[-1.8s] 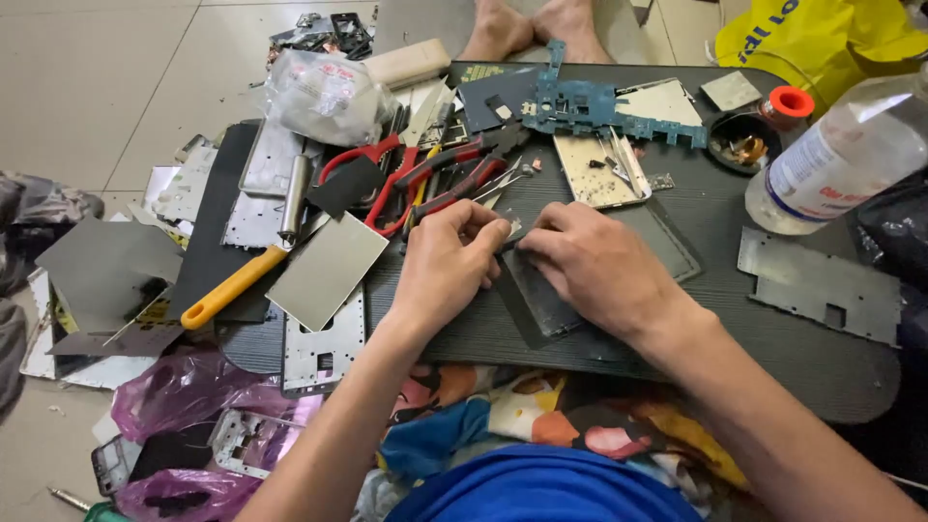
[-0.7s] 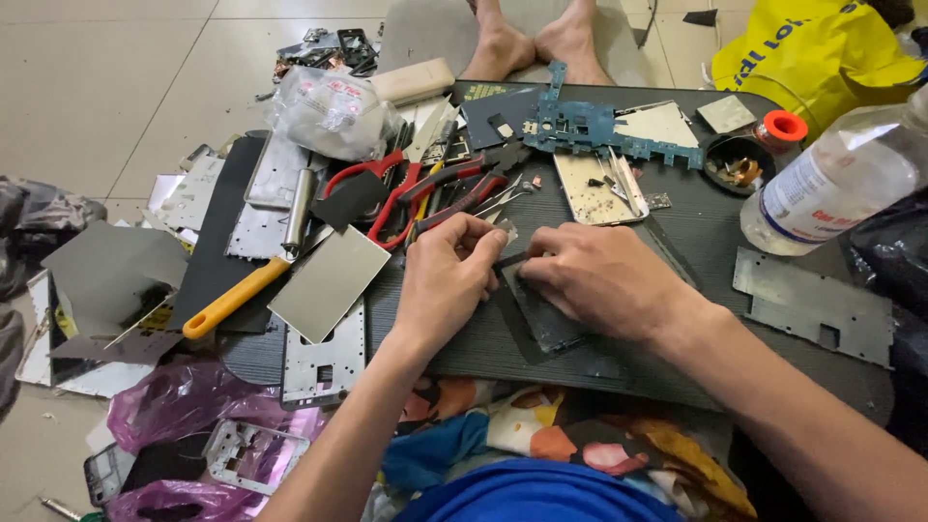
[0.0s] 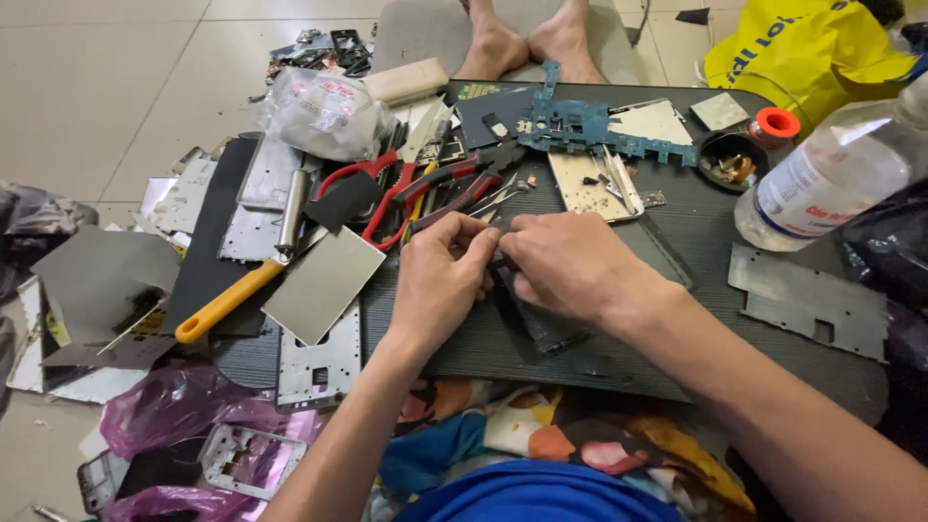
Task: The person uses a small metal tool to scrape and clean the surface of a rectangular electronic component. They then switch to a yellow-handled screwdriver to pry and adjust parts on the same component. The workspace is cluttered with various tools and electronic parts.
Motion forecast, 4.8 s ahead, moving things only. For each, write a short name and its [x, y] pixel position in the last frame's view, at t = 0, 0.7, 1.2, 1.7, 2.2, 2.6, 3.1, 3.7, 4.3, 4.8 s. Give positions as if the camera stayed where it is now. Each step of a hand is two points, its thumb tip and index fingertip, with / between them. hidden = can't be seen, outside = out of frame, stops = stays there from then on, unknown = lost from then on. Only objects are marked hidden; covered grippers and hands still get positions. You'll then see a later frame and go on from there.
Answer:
right hand: [523, 278]/[529, 263] [528, 265]/[542, 254] [559, 252]/[562, 245] [579, 195]/[584, 204] [578, 181]/[581, 190] [576, 179]/[579, 181] [531, 286]/[524, 264] [521, 289]/[520, 265] [532, 286]/[528, 274] [522, 265]/[523, 251]

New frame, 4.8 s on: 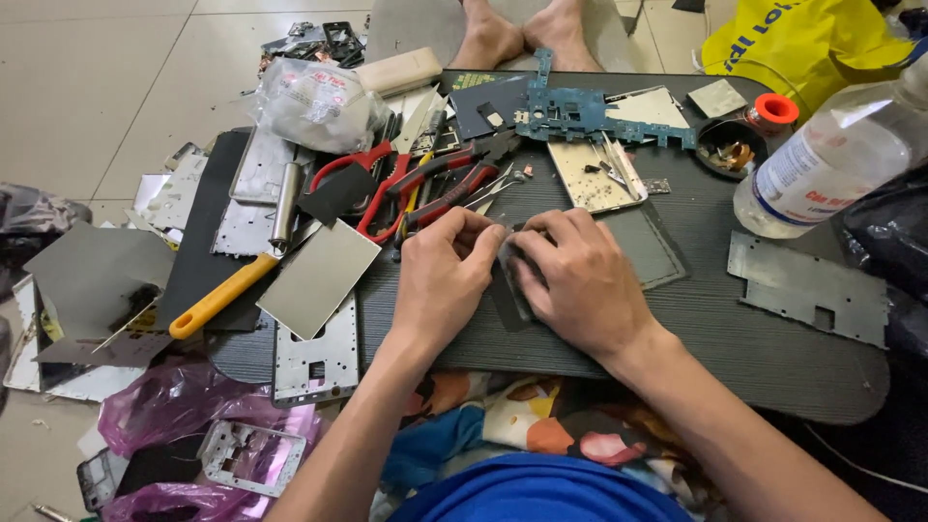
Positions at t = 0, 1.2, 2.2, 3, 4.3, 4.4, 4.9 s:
small metal razor blade: [505, 228] [509, 241] [512, 239] [510, 237] [516, 241] stops
left hand: [495, 232]/[497, 232] [498, 244]/[497, 246] [502, 242]/[501, 243] [496, 240]/[497, 242] [502, 239]/[501, 245] stops
right hand: [517, 257]/[518, 243] [562, 236]/[549, 227] [549, 240]/[552, 234] stops

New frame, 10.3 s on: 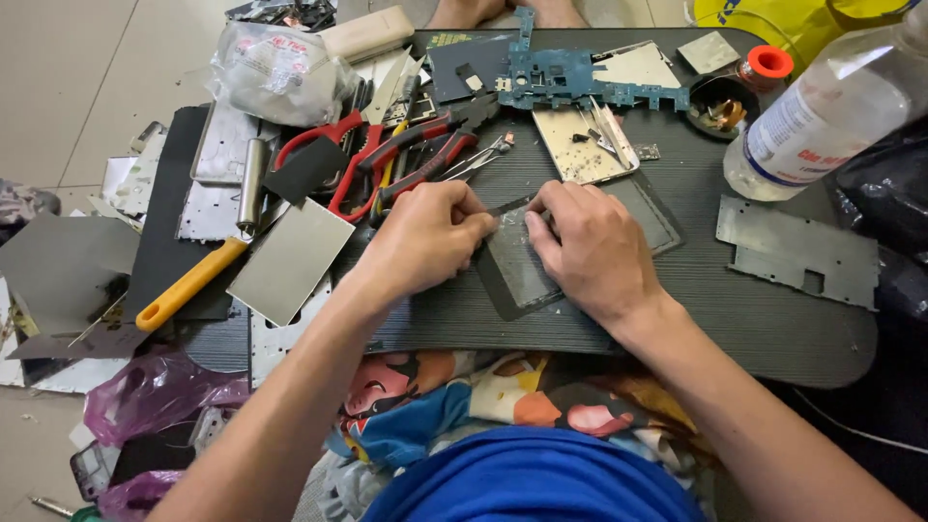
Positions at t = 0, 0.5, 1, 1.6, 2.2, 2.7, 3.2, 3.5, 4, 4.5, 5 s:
small metal razor blade: [499, 222] [500, 221] [488, 209] [476, 196] [473, 196] [476, 198] [479, 198] [489, 206] [504, 218] stops
left hand: [482, 229]/[484, 233] [484, 224]/[488, 232] [479, 214]/[481, 223] [474, 195]/[473, 198] [467, 195]/[466, 197] [469, 198]/[470, 198] [474, 200]/[475, 200] [477, 210]/[482, 213] [486, 215]/[484, 227] [491, 218]/[490, 230] [497, 217]/[497, 225]
right hand: [529, 213]/[540, 214] [529, 214]/[541, 215] [531, 212]/[537, 214] [511, 230]/[509, 222] [507, 230]/[517, 223] [568, 139]/[571, 174] [591, 144]/[595, 141] [575, 161]/[574, 150] [531, 224]/[529, 212] stops

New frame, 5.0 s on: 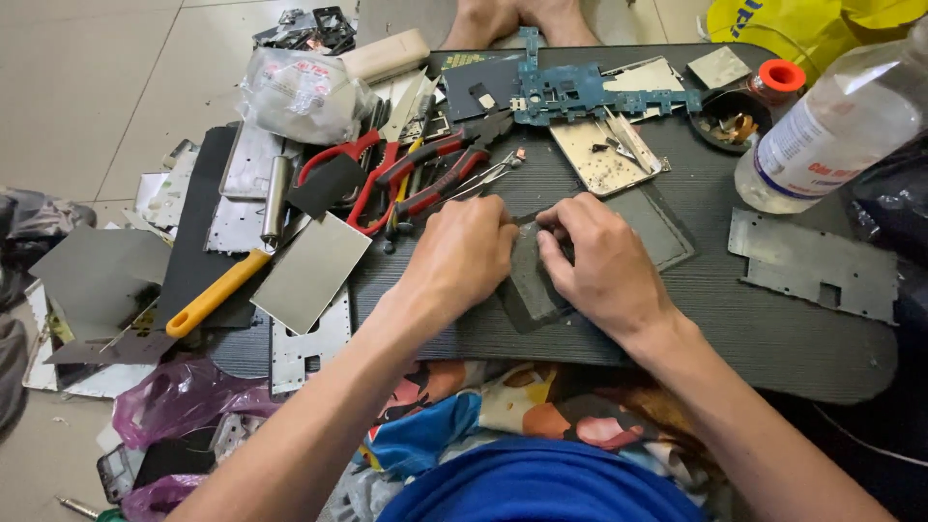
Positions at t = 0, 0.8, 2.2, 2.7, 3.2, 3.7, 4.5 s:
small metal razor blade: [518, 229] [510, 225] [512, 251] [510, 253] [508, 250] [504, 253] [511, 256]
left hand: [507, 228]/[508, 235] [498, 225]/[495, 230] [493, 253]/[499, 258] [496, 255]/[498, 259] [495, 258]/[497, 264] [488, 257]/[491, 265] [497, 264]/[499, 269]

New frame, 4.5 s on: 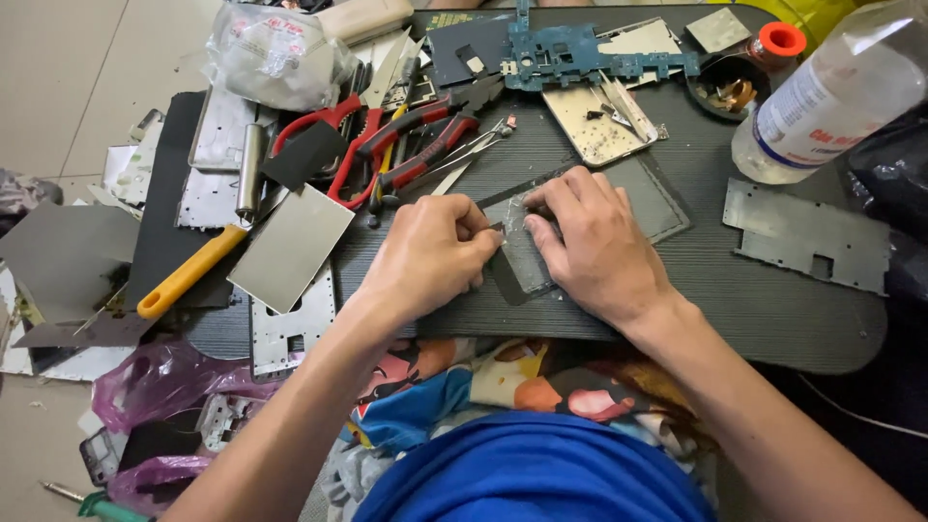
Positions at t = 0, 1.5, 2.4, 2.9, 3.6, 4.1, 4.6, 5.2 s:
small metal razor blade: [500, 232] [500, 228] [509, 224] [501, 221] [510, 222] [517, 212] [507, 213] [508, 211]
left hand: [486, 240]/[488, 246] [486, 239]/[490, 246] [497, 230]/[501, 235] [487, 229]/[491, 234] [494, 224]/[497, 233] [500, 227]/[502, 230] [487, 212]/[493, 231] [490, 205]/[490, 222]

